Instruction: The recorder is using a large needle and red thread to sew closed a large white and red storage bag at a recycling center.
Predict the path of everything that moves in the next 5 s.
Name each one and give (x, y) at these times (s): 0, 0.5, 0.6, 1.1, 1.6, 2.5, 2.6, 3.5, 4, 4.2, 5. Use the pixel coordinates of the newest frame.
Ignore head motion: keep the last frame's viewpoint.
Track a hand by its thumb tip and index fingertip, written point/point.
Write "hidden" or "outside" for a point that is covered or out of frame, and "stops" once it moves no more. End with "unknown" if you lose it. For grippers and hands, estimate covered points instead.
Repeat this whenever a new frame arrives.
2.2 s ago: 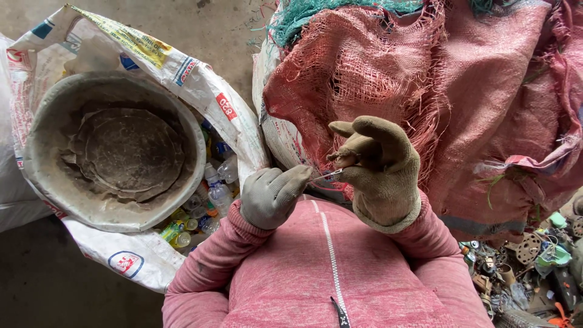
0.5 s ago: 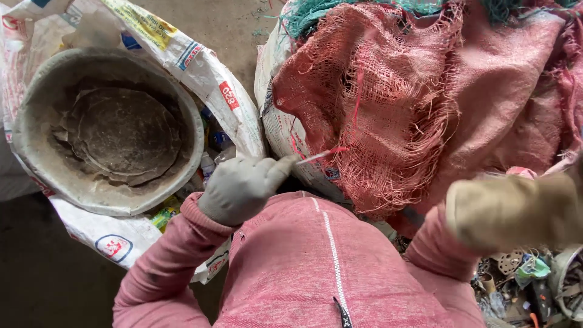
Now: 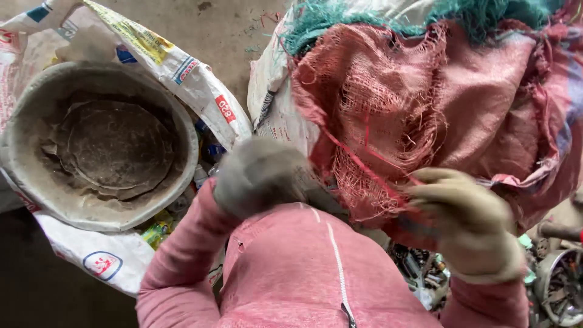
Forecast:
red plastic thread: (366, 169) (410, 126) (420, 116) (402, 105) (430, 97) (492, 79) (500, 76) (431, 107) (431, 107) (431, 107) (456, 40)
frayed red woven bag cover: (428, 123) (432, 125) (436, 126) (410, 114) (389, 115) (430, 93) (430, 85) (419, 115) (420, 120) (413, 119) (428, 126)
left hand: (306, 176)/(307, 156) (371, 116)/(370, 105) (379, 130)/(383, 126) (317, 136)/(315, 123) (319, 135)/(321, 126) (344, 133)/(349, 119) (332, 123)/(338, 111) (318, 110)/(299, 97) (306, 114)/(307, 115) (306, 112)/(306, 119) (331, 110)/(315, 99)

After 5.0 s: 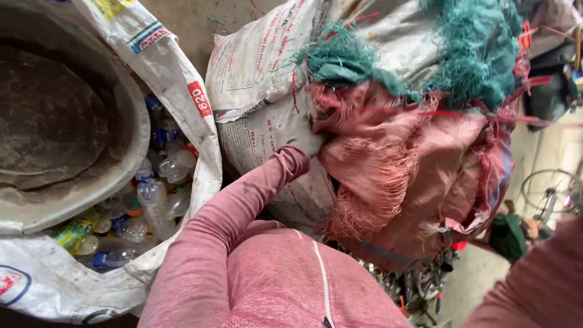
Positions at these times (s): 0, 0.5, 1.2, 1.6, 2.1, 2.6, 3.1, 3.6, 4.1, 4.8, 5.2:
large metal needle: hidden hidden hidden hidden hidden hidden (245, 224) (345, 210) (454, 196) (370, 256) (367, 245)
red plastic thread: (474, 115) hidden hidden hidden hidden hidden (293, 155) (361, 229) (378, 189) (299, 239) (302, 241)
frayed red woven bag cover: (410, 164) (394, 175) (390, 176) (382, 174) (413, 164) (410, 165) (413, 173) (413, 173) (413, 173) (409, 192) (440, 205)
left hand: (328, 131)/(312, 114) (315, 134)/(295, 118) (314, 141)/(313, 141) (303, 128)/(301, 127) (308, 138)/(305, 135) (274, 151)/(275, 146) (222, 249)/(210, 261) (301, 190)/(299, 181) (336, 190)/(326, 178) (352, 204)/(371, 206) (409, 212)/(433, 212)
right hand: (453, 148)/(434, 132) (356, 121)/(364, 117) (347, 118)/(344, 112) (332, 121)/(332, 118) (323, 129)/(320, 125) (307, 121)/(311, 120) (272, 212)/(261, 203) (424, 300)/(419, 289) (462, 244)/(460, 232) (352, 277)/(346, 274) (384, 227)/(408, 228)

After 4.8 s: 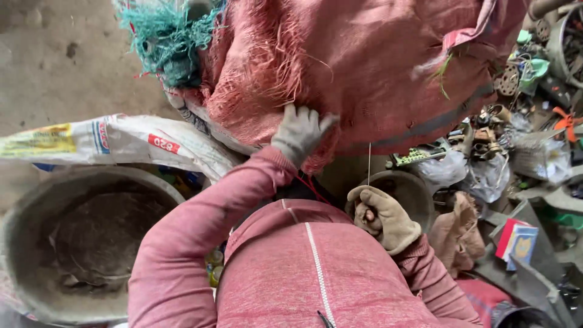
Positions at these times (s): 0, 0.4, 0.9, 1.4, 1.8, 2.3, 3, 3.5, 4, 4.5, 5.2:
large metal needle: (369, 164) (367, 151) (364, 137) (341, 127) (322, 119) hidden hidden (343, 175) hidden hidden hidden
red plastic thread: (312, 189) (323, 185) (335, 182) (346, 179) hidden hidden hidden (269, 202) (239, 131) (243, 122) (246, 122)
frayed red woven bag cover: (351, 68) (384, 55) (381, 41) (394, 60) (370, 48) (379, 27) (359, 56) (307, 90) (288, 70) (272, 106) (263, 96)
left hand: (318, 127)/(339, 112) (360, 95)/(381, 71) (319, 49)/(321, 34) (340, 152)/(340, 123) (338, 108)/(343, 87) (297, 97)/(296, 83) (311, 156)/(310, 135) (274, 149)/(269, 141) (253, 121)/(241, 117) (251, 128)/(245, 125) (247, 135)/(242, 130)
right hand: (362, 198)/(353, 200) (364, 123)/(396, 99) (386, 99)/(393, 85) (368, 170)/(377, 164) (344, 97)/(361, 81) (360, 37)/(384, 31) (345, 132)/(357, 120) (335, 208)/(320, 201) (262, 119)/(276, 100) (254, 113)/(260, 107) (256, 110)/(253, 110)

